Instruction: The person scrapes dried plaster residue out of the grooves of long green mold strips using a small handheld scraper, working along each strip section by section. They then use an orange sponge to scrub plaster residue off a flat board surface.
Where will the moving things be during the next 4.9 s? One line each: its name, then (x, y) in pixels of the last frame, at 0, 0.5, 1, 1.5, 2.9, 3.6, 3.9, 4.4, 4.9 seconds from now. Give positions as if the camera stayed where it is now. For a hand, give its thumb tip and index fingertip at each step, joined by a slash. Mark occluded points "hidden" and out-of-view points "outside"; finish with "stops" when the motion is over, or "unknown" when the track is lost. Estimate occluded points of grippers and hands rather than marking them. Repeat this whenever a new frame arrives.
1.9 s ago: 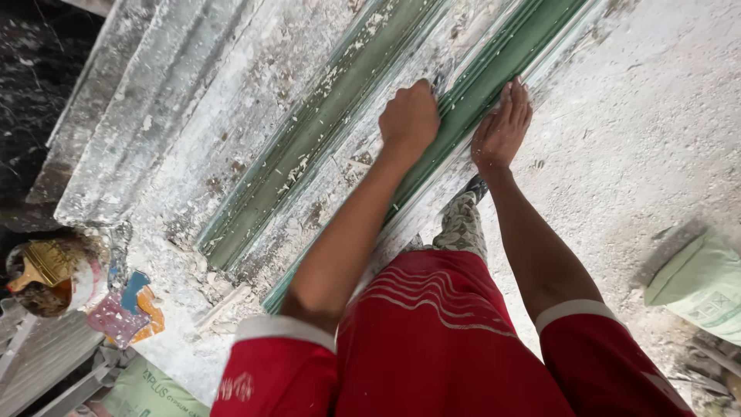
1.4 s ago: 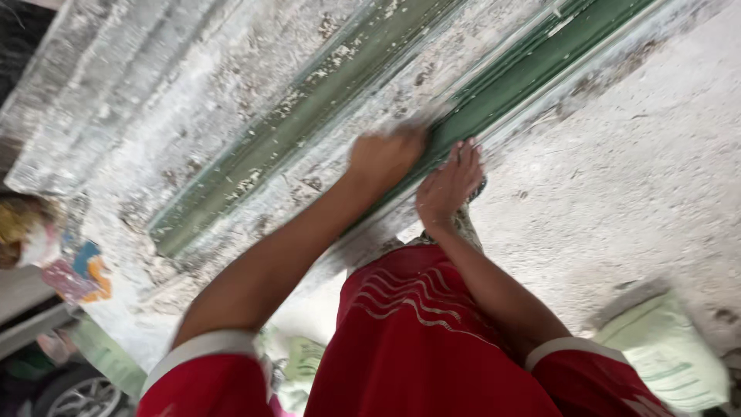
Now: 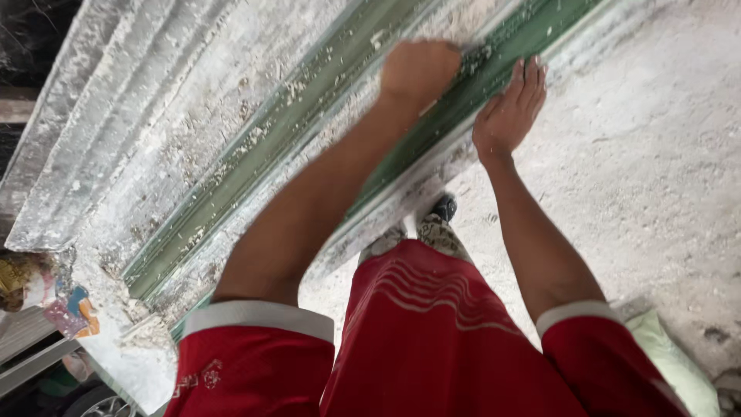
small metal scraper: (465, 58) (469, 58) (402, 101) outside outside outside outside outside outside
left hand: (443, 69)/(444, 66) (465, 73)/(466, 63) (395, 117)/(384, 105) outside outside (568, 3)/outside outside outside outside
right hand: (506, 89)/(521, 58) (502, 89)/(520, 57) (495, 99)/(514, 67) (651, 32)/(639, 41) outside outside outside outside outside

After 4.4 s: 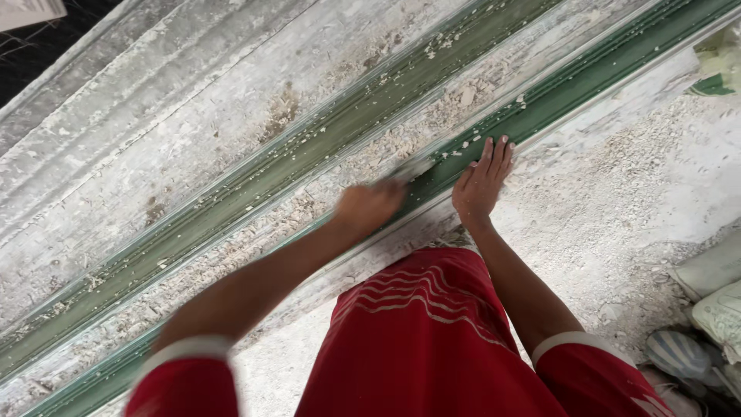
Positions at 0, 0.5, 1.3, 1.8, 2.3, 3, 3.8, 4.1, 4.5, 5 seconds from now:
small metal scraper: (410, 173) (384, 174) (471, 138) (511, 113) (484, 129) (449, 136) (608, 53) (543, 91) (562, 70) (619, 39)
left hand: (389, 199)/(410, 176) (378, 187)/(379, 169) (438, 166)/(454, 148) (483, 147)/(501, 119) (464, 158)/(478, 129) (444, 154)/(427, 149) (569, 84)/(586, 58) (517, 118)/(531, 93) (528, 108)/(540, 88) (590, 64)/(598, 48)
right hand: (473, 162)/(491, 134) (585, 108)/(613, 86) (698, 27)/(687, 46) (707, 24)/(706, 36) (694, 35)/(701, 45) (697, 42)/(692, 42) (692, 42)/(676, 54) (683, 49)/(667, 61) (683, 43)/(672, 54) (678, 46)/(663, 59)

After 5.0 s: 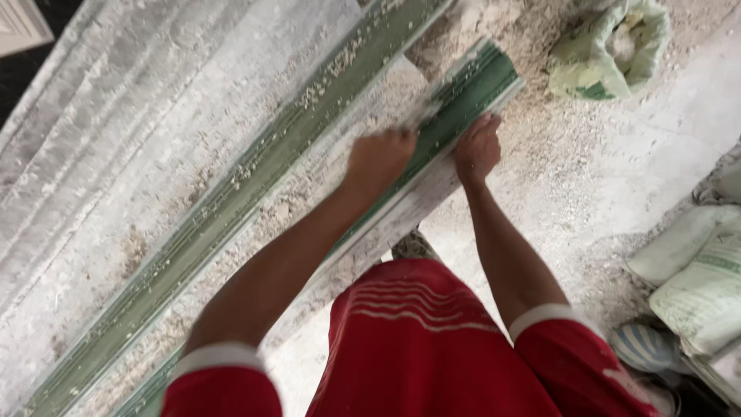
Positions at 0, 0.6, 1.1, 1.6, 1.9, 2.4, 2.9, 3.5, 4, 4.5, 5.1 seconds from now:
small metal scraper: (420, 117) (481, 63) (461, 66) (411, 108) (248, 287) outside outside outside outside outside outside
left hand: (401, 143)/(405, 127) (456, 98)/(455, 94) (459, 81)/(455, 70) (403, 127)/(397, 119) (250, 313)/(239, 302) outside outside outside outside outside outside
right hand: (484, 108)/(486, 112) (484, 112)/(487, 114) (480, 113)/(485, 115) (489, 108)/(495, 111) (502, 89)/(505, 78) (215, 367)/(216, 361) outside outside outside outside outside

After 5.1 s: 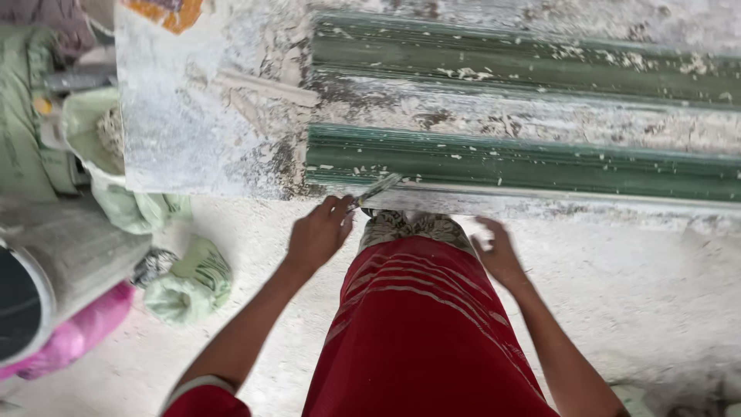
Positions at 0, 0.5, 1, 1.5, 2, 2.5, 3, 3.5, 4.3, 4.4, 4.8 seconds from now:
small metal scraper: (373, 190) (331, 188) (341, 187) (362, 186) (417, 197) (451, 200) (512, 193) (546, 187) (563, 194) (591, 194) (629, 198)
left hand: (347, 219)/(346, 200) (300, 192)/(333, 180) (316, 193)/(343, 181) (326, 193)/(357, 183) (386, 199)/(418, 192) (413, 203)/(438, 196) (482, 201)/(501, 190) (522, 197)/(534, 182) (554, 201)/(567, 186) (557, 199)/(579, 185) (590, 206)/(609, 192)
right hand: (469, 238)/(475, 216) (542, 185)/(595, 188) (543, 188)/(594, 187) (545, 193)/(594, 189) (573, 206)/(600, 191) (571, 216)/(597, 198) (643, 215)/(663, 203) (649, 201)/(699, 203) (650, 207)/(697, 209) stops

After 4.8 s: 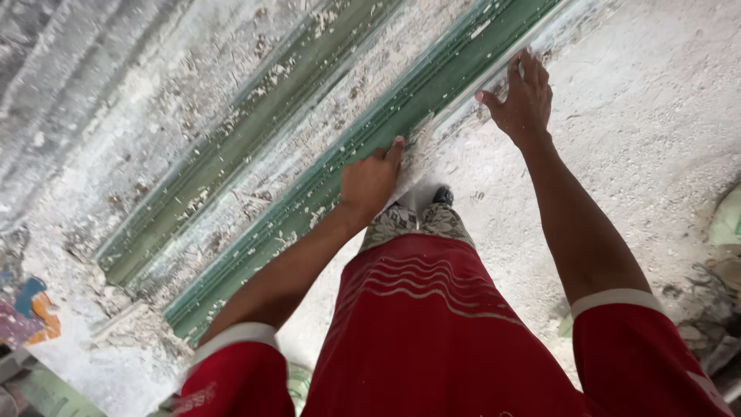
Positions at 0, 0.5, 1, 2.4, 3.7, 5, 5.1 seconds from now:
small metal scraper: (412, 134) (457, 90) (508, 37) hidden outside outside outside
left hand: (388, 172)/(392, 146) (437, 114)/(440, 94) (484, 59)/(480, 50) outside outside outside outside
right hand: (473, 91)/(514, 49) (473, 96)/(511, 52) (466, 110)/(489, 81) (580, 1)/outside outside outside outside

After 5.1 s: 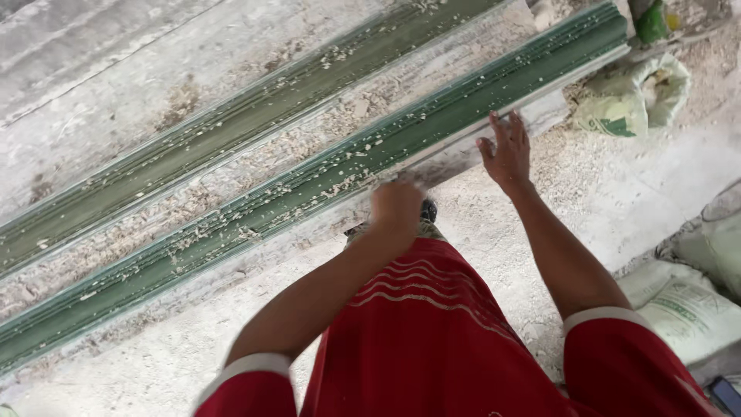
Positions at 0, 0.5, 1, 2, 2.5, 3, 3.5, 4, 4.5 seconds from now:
small metal scraper: (405, 178) (382, 171) (378, 174) (393, 185) (388, 179) (426, 168) (411, 174) (428, 135) (426, 165)
left hand: (397, 215)/(399, 209) (357, 194)/(357, 182) (360, 193)/(367, 174) (383, 213)/(386, 211) (360, 206)/(372, 186) (420, 195)/(420, 195) (385, 200)/(393, 179) (403, 177)/(407, 152) (410, 192)/(415, 175)
right hand: (474, 134)/(489, 103) (502, 130)/(535, 98) (490, 120)/(536, 94) (485, 126)/(530, 99) (543, 104)/(570, 87) (571, 71)/(569, 74) (571, 72)/(565, 76) (569, 65)/(562, 77) (587, 64)/(564, 82)

